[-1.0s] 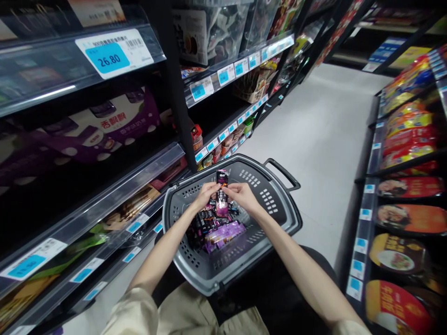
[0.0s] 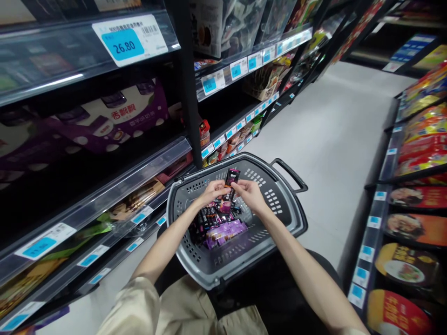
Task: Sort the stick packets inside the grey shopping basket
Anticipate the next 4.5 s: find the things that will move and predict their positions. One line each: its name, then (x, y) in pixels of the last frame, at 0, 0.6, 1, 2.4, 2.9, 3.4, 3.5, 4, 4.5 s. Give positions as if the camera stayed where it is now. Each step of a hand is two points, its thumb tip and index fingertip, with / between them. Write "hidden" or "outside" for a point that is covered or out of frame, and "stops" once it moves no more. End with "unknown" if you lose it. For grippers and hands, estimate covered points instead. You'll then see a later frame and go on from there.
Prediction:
black and pink stick packet: (229, 190) (231, 187) (234, 184) (234, 178) (238, 181) stops
left hand: (232, 189)/(222, 191) (234, 192)/(226, 190) (235, 197)/(230, 189) (220, 175)/(218, 169) (222, 175)/(219, 178) (220, 175)/(217, 179) (219, 175)/(218, 178) (219, 173)/(216, 181) (218, 173)/(219, 178)
right hand: (229, 183)/(234, 192) (233, 180)/(238, 189) (235, 176)/(238, 179) (231, 184)/(237, 184) stops

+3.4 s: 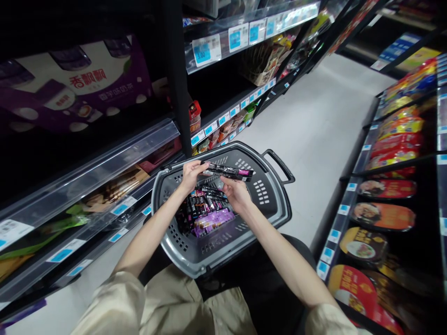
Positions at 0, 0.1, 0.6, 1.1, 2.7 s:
black and pink stick packet: (228, 171) (228, 171) (227, 172) (228, 172) (239, 174)
left hand: (210, 164)/(207, 169) (209, 165)/(207, 168) (209, 162)/(206, 171) (208, 163)/(209, 168) (225, 184)/(224, 176)
right hand: (218, 177)/(224, 176) (218, 178)/(225, 176) (218, 178)/(226, 178) (218, 178)/(225, 177) (246, 165)/(232, 166)

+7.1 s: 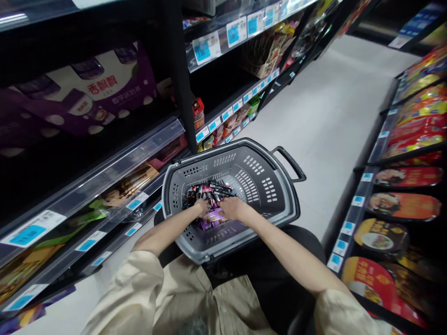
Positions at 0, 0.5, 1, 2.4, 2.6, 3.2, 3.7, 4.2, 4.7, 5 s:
black and pink stick packet: hidden hidden (226, 188) (221, 163) (225, 163) stops
left hand: (201, 218)/(206, 217) (211, 216)/(209, 213) (221, 193)/(225, 195) (220, 169)/(216, 166) (222, 169)/(219, 166) stops

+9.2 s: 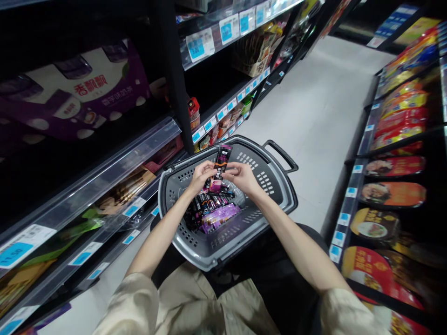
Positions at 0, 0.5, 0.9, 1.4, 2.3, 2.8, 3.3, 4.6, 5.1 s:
black and pink stick packet: (221, 167) (219, 163) (221, 163) (222, 163) (231, 164) stops
left hand: (219, 170)/(214, 170) (221, 169)/(214, 169) (218, 164)/(221, 169) (219, 166)/(221, 165) (218, 168)/(213, 158) stops
right hand: (219, 176)/(220, 168) (221, 171)/(224, 165) (221, 164)/(227, 164) (221, 168)/(229, 163) (222, 170)/(225, 169) stops

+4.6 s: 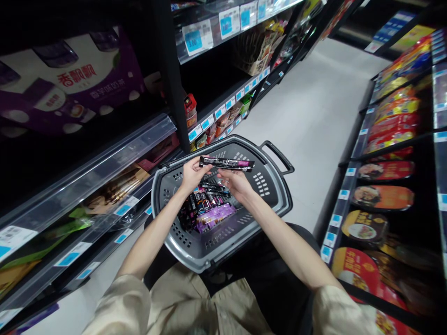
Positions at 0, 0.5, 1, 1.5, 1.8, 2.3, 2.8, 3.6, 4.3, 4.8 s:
left hand: (214, 166)/(209, 157) (214, 166)/(209, 157) (213, 166)/(209, 157) (214, 166)/(209, 157) (213, 166)/(209, 157) (214, 168)/(210, 159) (215, 168)/(210, 161) stops
right hand: (217, 171)/(220, 169) (217, 171)/(220, 169) (217, 171)/(220, 169) (217, 170)/(221, 169) (217, 170)/(220, 168) (218, 169)/(221, 168) (218, 168)/(222, 168) (223, 163)/(229, 172) (218, 169)/(223, 168) (218, 170)/(224, 169)

